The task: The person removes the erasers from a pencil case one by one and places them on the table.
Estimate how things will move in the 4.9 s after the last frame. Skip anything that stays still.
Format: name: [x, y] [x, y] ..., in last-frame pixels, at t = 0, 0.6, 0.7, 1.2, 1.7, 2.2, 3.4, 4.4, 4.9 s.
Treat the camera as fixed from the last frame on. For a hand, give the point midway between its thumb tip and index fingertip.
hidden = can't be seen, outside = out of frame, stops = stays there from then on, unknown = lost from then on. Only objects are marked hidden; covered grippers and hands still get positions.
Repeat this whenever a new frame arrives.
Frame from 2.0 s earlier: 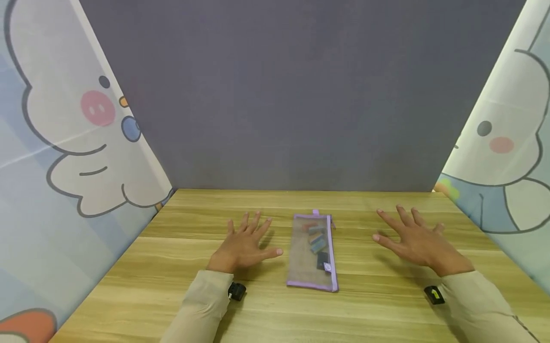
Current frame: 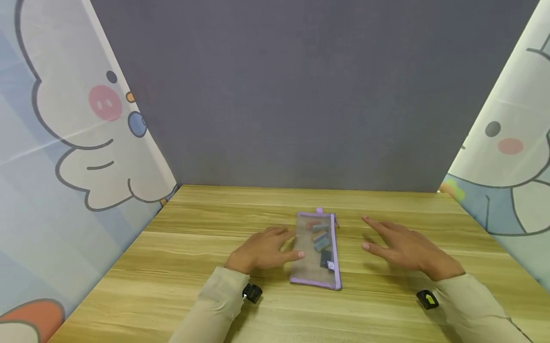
left hand: [300, 244] [305, 249] [305, 249] [307, 244] [315, 235] [313, 238] [316, 248] [318, 247] [322, 245]
right hand: [369, 235] [365, 238] [364, 239] [357, 240] [354, 239] [348, 235] [339, 226] [340, 230] [336, 231]

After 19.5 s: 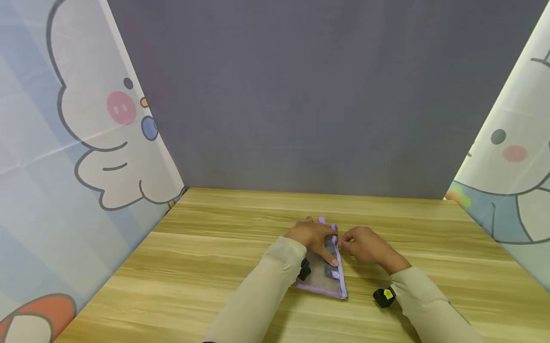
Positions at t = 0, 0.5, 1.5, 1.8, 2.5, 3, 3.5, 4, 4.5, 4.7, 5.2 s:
left hand: [341, 253] [341, 253] [338, 246] [337, 245] [338, 252] [337, 251] [338, 247] [339, 246] [338, 245] [339, 245] [337, 239]
right hand: [343, 251] [345, 256] [341, 249] [341, 250] [343, 249] [342, 253] [344, 255] [346, 260] [346, 264] [346, 263] [345, 256]

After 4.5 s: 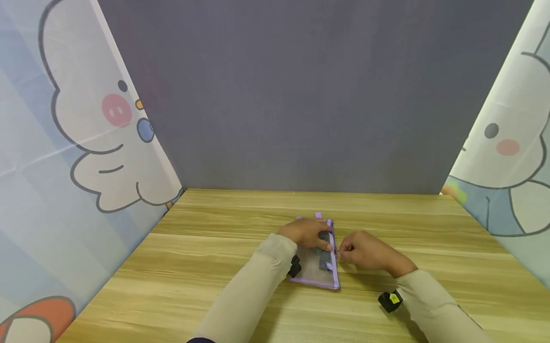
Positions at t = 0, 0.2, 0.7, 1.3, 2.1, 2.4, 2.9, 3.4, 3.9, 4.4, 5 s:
right hand: [341, 263] [341, 262] [341, 256] [342, 255] [342, 259] [341, 261] [346, 269] [349, 281] [356, 288] [357, 294] [354, 296]

